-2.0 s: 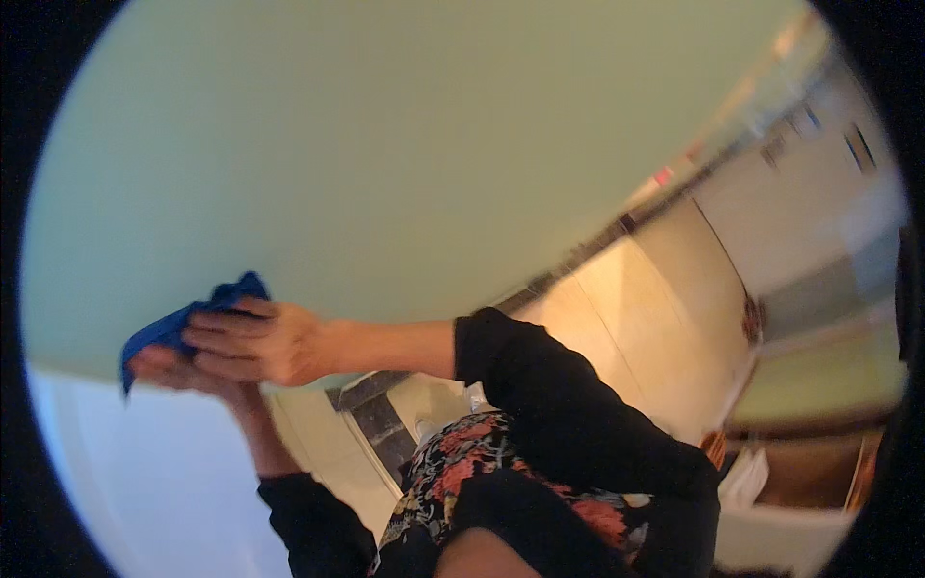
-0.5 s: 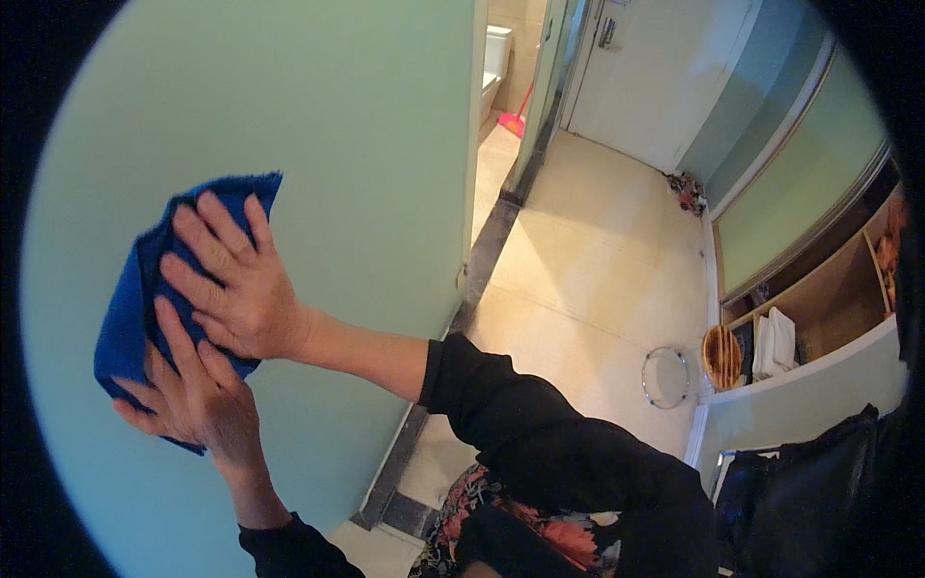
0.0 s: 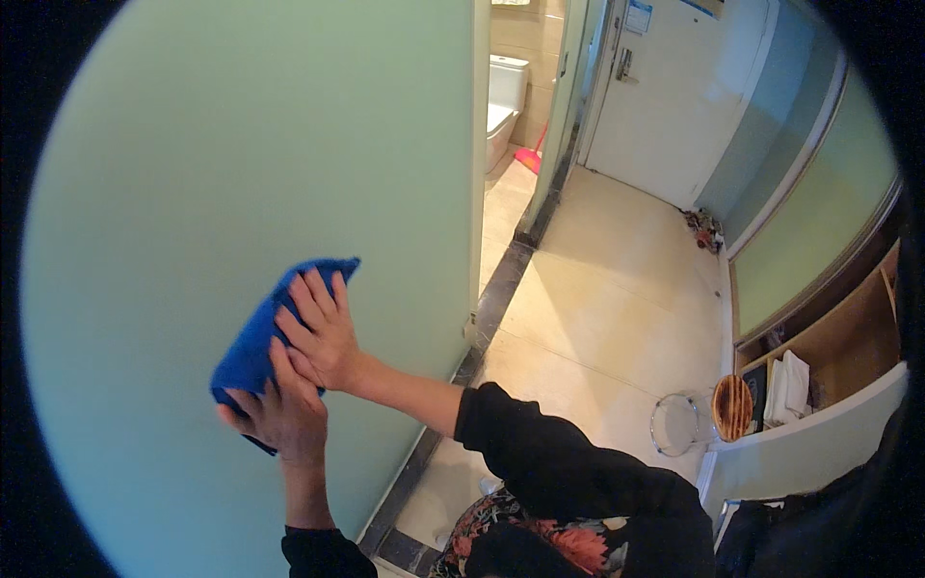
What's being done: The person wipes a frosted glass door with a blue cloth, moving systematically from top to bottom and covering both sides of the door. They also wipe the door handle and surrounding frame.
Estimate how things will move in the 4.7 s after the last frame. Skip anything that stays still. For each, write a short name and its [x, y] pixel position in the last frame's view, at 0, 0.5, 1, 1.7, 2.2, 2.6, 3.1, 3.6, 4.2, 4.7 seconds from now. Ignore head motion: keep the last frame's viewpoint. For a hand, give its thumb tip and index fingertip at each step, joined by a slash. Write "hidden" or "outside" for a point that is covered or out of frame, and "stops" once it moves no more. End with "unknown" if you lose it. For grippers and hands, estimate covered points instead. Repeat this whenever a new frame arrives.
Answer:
blue cleaning cloth: [277, 347] [144, 271] [51, 343] hidden hidden [154, 565] [138, 464] [207, 571] [330, 523] outside
left hand: [293, 369]/[270, 339] [150, 316]/[99, 274] unknown
right hand: [284, 348]/[277, 309] [162, 282]/[130, 210] unknown

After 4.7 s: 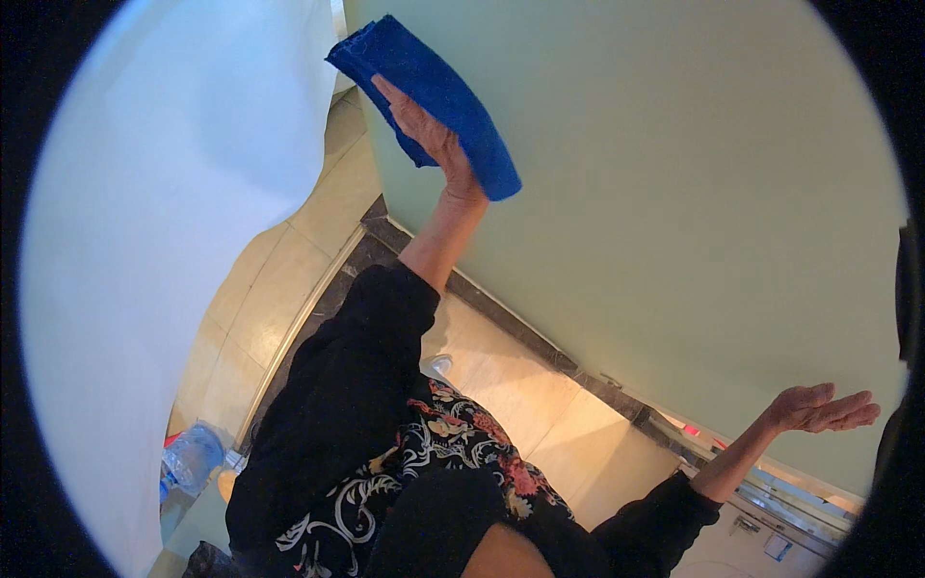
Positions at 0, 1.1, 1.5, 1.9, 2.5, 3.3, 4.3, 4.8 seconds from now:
blue cleaning cloth: [426, 107] [441, 127] [789, 306] [794, 313] [801, 327] [825, 358] [755, 348] [869, 402]
left hand: [480, 110]/[409, 74] [464, 135]/[412, 96] [791, 337]/[835, 319] [797, 335]/[838, 321] [797, 338]/[829, 339] [821, 331]/[858, 346] [739, 346]/[767, 337] unknown
right hand: [836, 386]/[868, 386] [832, 393]/[869, 391] [817, 413]/[862, 377] [690, 503]/[748, 480] [755, 422]/[782, 407] [801, 385]/[833, 382] [742, 354]/[767, 347] unknown

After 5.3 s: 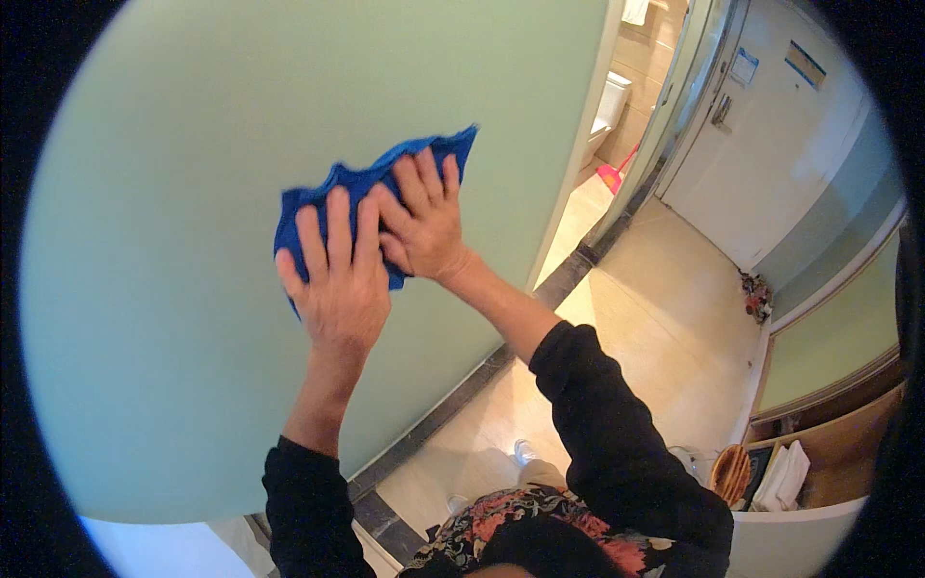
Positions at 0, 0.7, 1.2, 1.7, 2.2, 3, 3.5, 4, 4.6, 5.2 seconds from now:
blue cleaning cloth: [369, 214] [505, 19] [526, 145] [542, 58] [517, 210] [496, 215] [504, 215] [515, 209] [506, 202] [505, 260]
left hand: [369, 248]/[361, 201] [498, 32]/outside [543, 168]/[547, 128] [573, 70]/[580, 33] [520, 238]/[521, 210] [489, 253]/[490, 221] [511, 265]/[506, 254] [513, 238]/[518, 240] [491, 218]/[505, 214] [512, 267]/[507, 269]
right hand: [372, 233]/[369, 191] [497, 33]/outside [519, 147]/[534, 121] [542, 57]/[562, 32] [511, 221]/[523, 193] [492, 229]/[491, 201] [500, 224]/[499, 207] [518, 220]/[515, 201] [531, 204]/[526, 192] [521, 243]/[524, 240]

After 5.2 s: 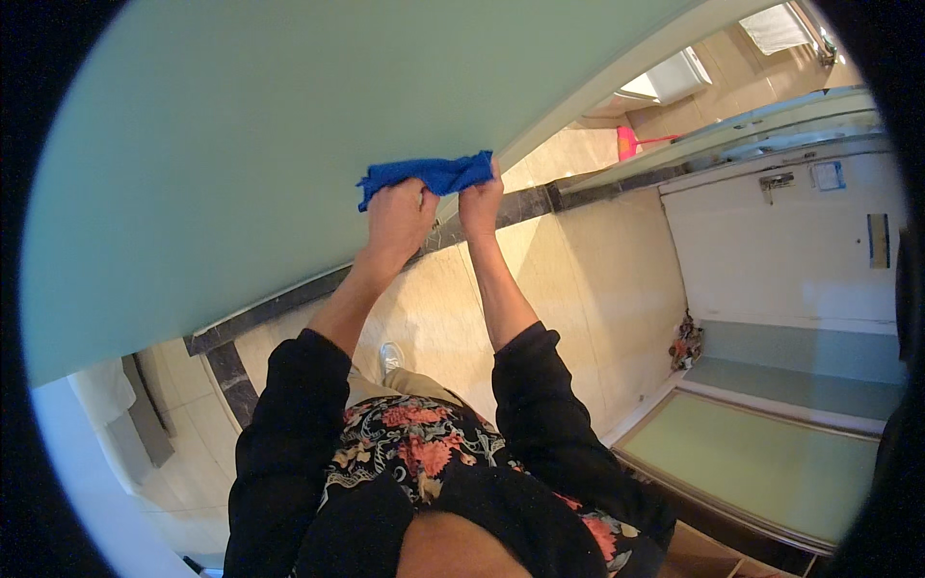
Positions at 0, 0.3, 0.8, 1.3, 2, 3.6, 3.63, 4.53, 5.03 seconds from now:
blue cleaning cloth: [428, 178] [446, 180] [463, 168] [375, 188] [268, 248] [108, 338] [120, 333] hidden hidden
left hand: [429, 192]/[423, 190] [450, 185]/[444, 189] [460, 172]/[451, 178] [356, 205]/[350, 193] [275, 246]/[270, 245] [101, 329]/[91, 342] [114, 325]/[102, 338] unknown
right hand: [461, 165]/[468, 163] [485, 163]/[481, 166] [485, 151]/[488, 151] [420, 157]/[402, 169] [304, 218]/[302, 226] [129, 332]/[114, 312] [141, 329]/[127, 310] unknown

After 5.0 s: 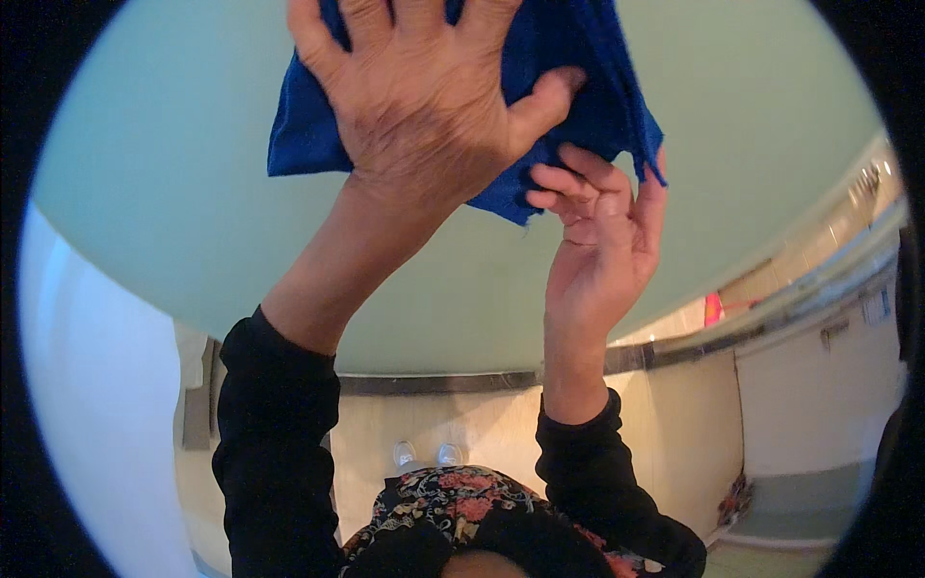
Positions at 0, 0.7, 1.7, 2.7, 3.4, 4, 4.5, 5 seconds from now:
blue cleaning cloth: [470, 87] [700, 152] [748, 193] [341, 196] [177, 289] [228, 329] [265, 359] [263, 356]
left hand: [489, 62]/outside [728, 160]/[762, 115] [770, 236]/[795, 202] [365, 197]/[307, 162] [196, 271]/[169, 269] [211, 329]/[214, 322] [232, 342]/[248, 328] [240, 340]/[250, 337]
right hand: [609, 199]/[634, 144] [705, 227]/[736, 191] [741, 195]/[776, 196] [365, 239]/[356, 185] [182, 330]/[163, 306] [335, 140]/[310, 74] [345, 146]/[345, 56] [335, 150]/[312, 80]

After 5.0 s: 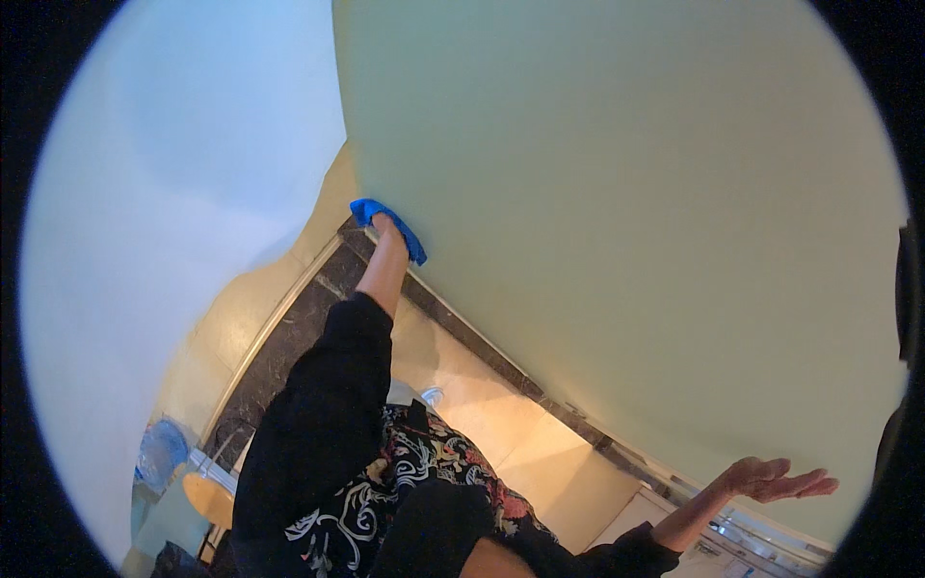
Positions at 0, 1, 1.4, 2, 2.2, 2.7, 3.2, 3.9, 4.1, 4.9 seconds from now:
blue cleaning cloth: [389, 228] [813, 429] [750, 453] [692, 451] [656, 438] [586, 370] [469, 81] [399, 226] [354, 158] [624, 363]
left hand: [380, 193]/[386, 192] [800, 443]/[851, 437] [736, 462]/[765, 470] [679, 456]/[697, 471] [646, 442]/[663, 455] [578, 374]/[597, 381] [521, 93]/outside [387, 178]/[385, 176] [367, 119]/[365, 118] [667, 360]/[689, 327]
right hand: [793, 465]/[825, 465] [589, 442]/[603, 431] [500, 469]/[503, 462] [464, 498]/[464, 491] [457, 505]/[456, 499] [449, 494]/[444, 490] [488, 468]/[485, 462] [481, 485]/[479, 480] [480, 489]/[477, 484] [462, 477]/[459, 470]

